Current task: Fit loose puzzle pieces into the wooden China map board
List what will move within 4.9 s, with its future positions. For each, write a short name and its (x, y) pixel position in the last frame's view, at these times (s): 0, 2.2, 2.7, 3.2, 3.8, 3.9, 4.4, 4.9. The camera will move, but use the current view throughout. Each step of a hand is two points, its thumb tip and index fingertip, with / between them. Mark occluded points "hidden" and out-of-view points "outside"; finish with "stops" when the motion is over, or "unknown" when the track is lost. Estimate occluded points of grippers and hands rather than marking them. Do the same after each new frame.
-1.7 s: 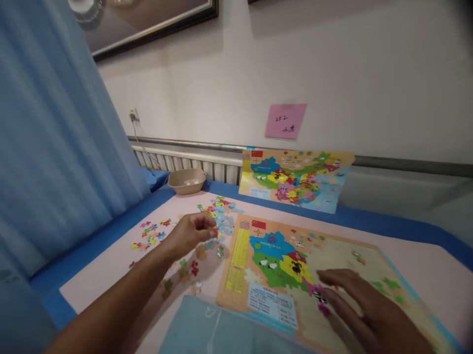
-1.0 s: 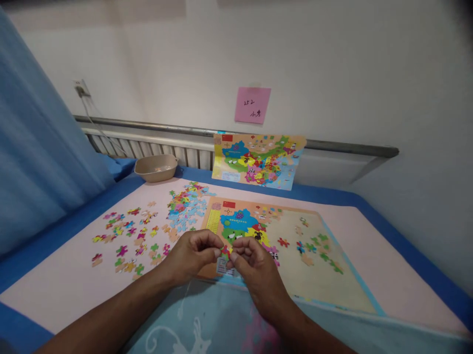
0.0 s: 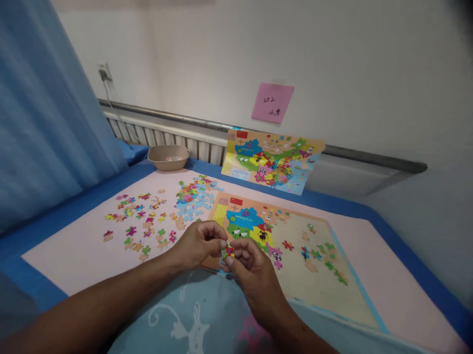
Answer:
red, green and yellow puzzle piece: (229, 252) (227, 253) (228, 253) (227, 252) (272, 240) (290, 232) stops
right hand: (225, 255)/(227, 249) (233, 264)/(229, 253) (233, 266)/(232, 256) (233, 261)/(231, 252) (272, 246)/(270, 241) (294, 239)/(290, 234) (293, 237)/(290, 235) (295, 239)/(291, 238)

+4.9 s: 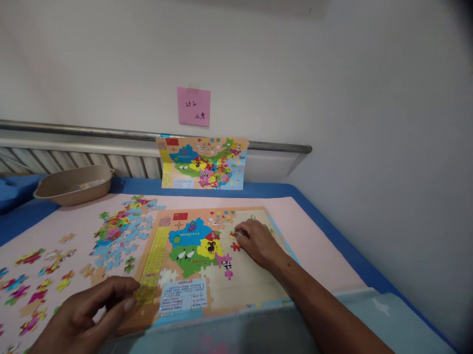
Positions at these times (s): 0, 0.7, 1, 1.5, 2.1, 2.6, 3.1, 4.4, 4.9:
red, green and yellow puzzle piece: (234, 234) (234, 234) (233, 237) (233, 236) (235, 238) (234, 237) (233, 237) (226, 239) (226, 240)
right hand: (241, 237)/(237, 237) (240, 236)/(236, 237) (238, 238)/(236, 240) (237, 244)/(239, 246) (246, 250)/(243, 251) (242, 239)/(246, 246) (238, 239)/(239, 242) (231, 241)/(232, 244) (232, 242)/(231, 243)

